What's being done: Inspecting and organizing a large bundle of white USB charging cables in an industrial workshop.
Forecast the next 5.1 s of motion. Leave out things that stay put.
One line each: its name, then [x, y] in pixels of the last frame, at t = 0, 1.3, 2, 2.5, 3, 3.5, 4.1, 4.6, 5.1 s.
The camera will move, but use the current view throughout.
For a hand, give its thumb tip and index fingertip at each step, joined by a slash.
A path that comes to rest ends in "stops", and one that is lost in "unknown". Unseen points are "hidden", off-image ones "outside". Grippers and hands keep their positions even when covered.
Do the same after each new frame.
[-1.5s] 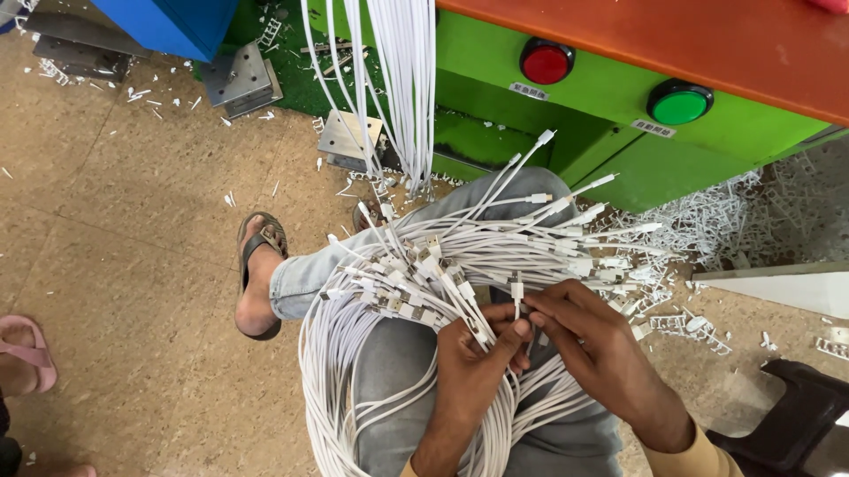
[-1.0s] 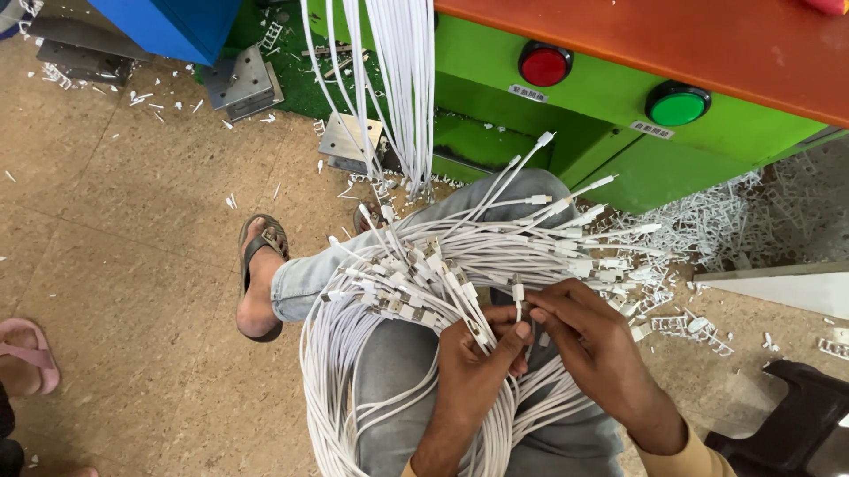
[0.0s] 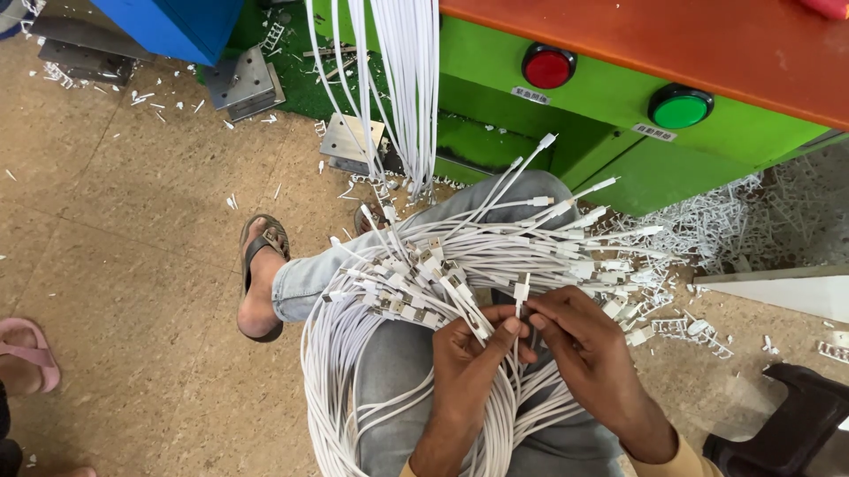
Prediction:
white USB cable: hidden [626, 313] [555, 318] [535, 302] stops
left hand: [513, 323]/[522, 316] [522, 338]/[528, 317] [544, 340]/[541, 332] [526, 330]/[530, 319] stops
right hand: [538, 322]/[529, 301] [610, 323]/[640, 298] [566, 317]/[561, 306] [559, 324]/[556, 307] [542, 335]/[540, 316] [542, 333]/[539, 314] [544, 329]/[540, 312] [546, 324]/[544, 305] [548, 329]/[541, 311]

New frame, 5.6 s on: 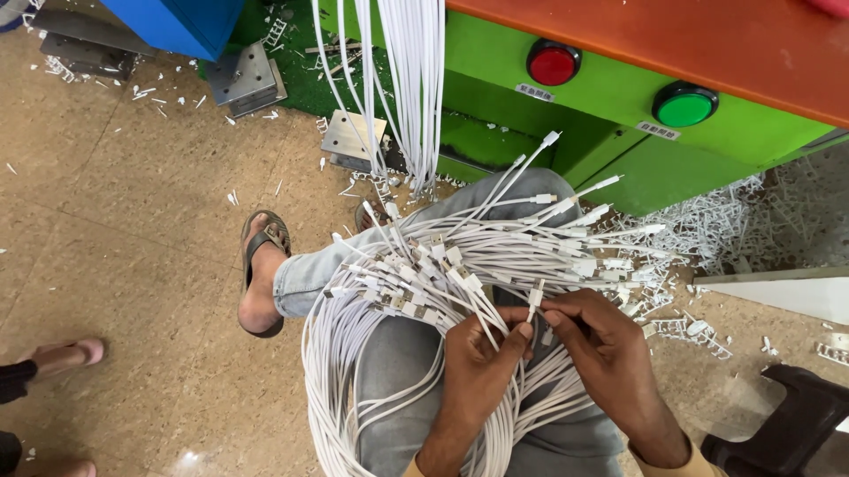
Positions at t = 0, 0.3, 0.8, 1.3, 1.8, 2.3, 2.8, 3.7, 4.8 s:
right hand: [552, 321]/[544, 306] [550, 319]/[545, 308] [550, 320]/[546, 308] [548, 325]/[542, 309] [546, 327]/[540, 313] [545, 324]/[540, 309] [545, 332]/[540, 313] [565, 307]/[555, 294] [554, 313]/[548, 295]

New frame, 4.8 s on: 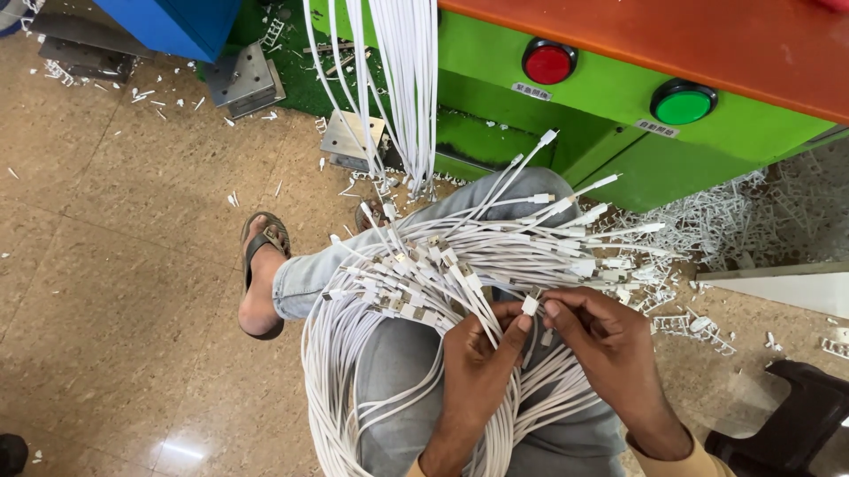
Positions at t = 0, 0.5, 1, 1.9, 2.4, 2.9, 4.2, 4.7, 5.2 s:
right hand: [554, 314]/[548, 295] [554, 316]/[548, 299] [550, 320]/[542, 302] [552, 314]/[550, 303] [554, 334]/[555, 343] [559, 314]/[554, 311] [571, 315]/[562, 315] [558, 318]/[551, 308] [556, 317]/[550, 311]

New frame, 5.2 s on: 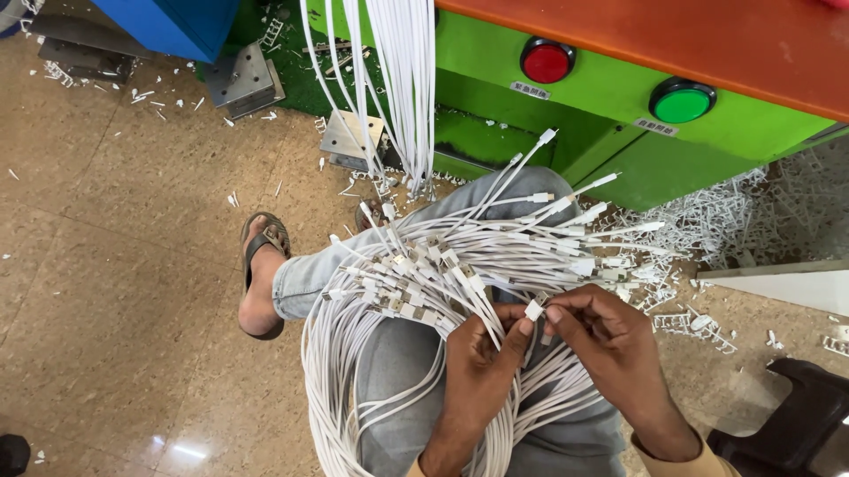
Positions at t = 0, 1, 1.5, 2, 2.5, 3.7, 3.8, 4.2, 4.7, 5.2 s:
white USB cable: [533, 310] [529, 309] [529, 308] [529, 308] [532, 309] [550, 329] [550, 330] [540, 321] [544, 325] [547, 326]
left hand: [529, 322]/[531, 317] [526, 321]/[531, 315] [524, 320]/[528, 313] [524, 320]/[527, 313] [528, 321]/[533, 315] [536, 337]/[551, 329] [536, 340]/[551, 329] [532, 332]/[536, 321] [537, 334]/[538, 325] [540, 337]/[542, 328]
right hand: [556, 318]/[550, 311] [549, 324]/[543, 312] [545, 325]/[540, 314] [541, 329]/[536, 318] [551, 319]/[546, 311] [565, 323]/[553, 314] [566, 326]/[554, 312] [584, 325]/[573, 321] [565, 331]/[565, 324] [569, 330]/[566, 323]

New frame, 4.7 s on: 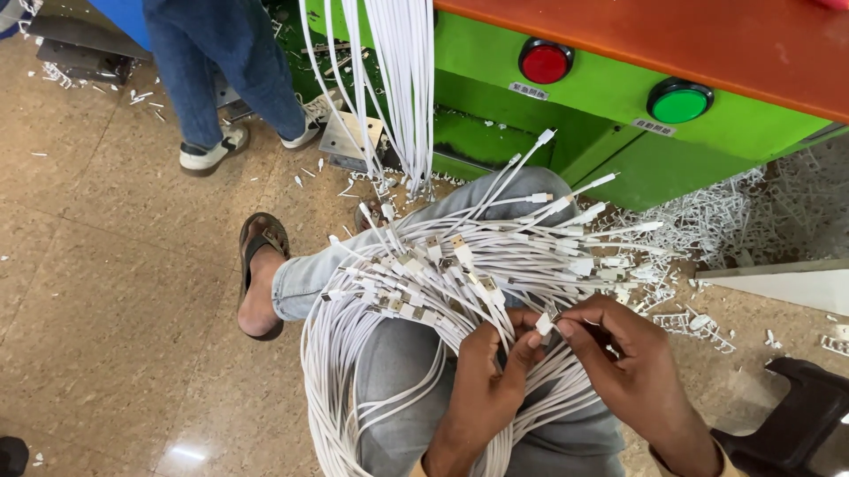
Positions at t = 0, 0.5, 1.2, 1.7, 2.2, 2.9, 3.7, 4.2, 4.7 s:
right hand: [565, 331]/[564, 324] [568, 329]/[565, 323] [575, 328]/[569, 327] [588, 325]/[578, 327] [568, 332]/[560, 324] [562, 332]/[556, 322] [555, 333]/[549, 326] stops

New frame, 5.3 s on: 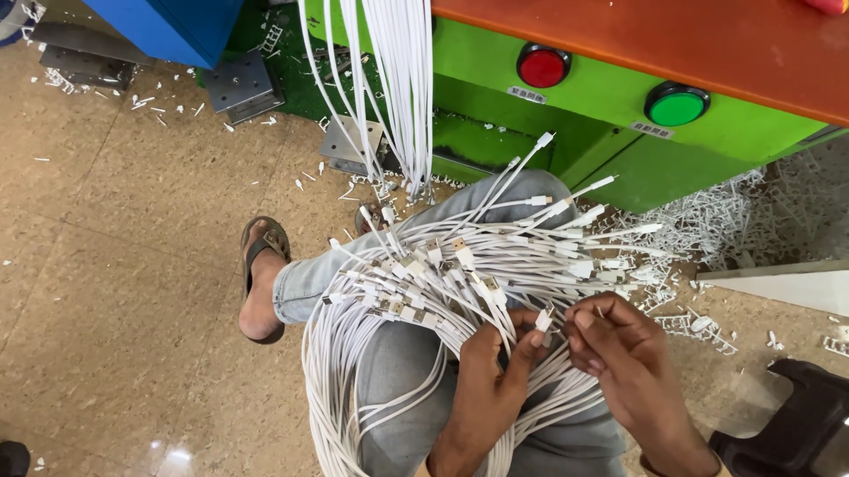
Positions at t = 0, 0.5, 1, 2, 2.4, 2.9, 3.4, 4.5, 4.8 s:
bundle of white USB cables: [434, 293] [432, 293] [435, 293] [433, 295] [423, 290] [413, 297] stops
white USB cable: [543, 321] [543, 321] [541, 317] [540, 319] [521, 305] stops
left hand: [539, 335]/[538, 324] [544, 338]/[542, 322] [543, 337]/[536, 321] [538, 337]/[537, 337] [521, 320]/[524, 322] [512, 328]/[515, 329] stops
right hand: [587, 320]/[572, 323] [553, 337]/[555, 317] [580, 341]/[580, 320] [566, 311]/[558, 288] [545, 324]/[538, 304] [530, 329]/[521, 308] stops

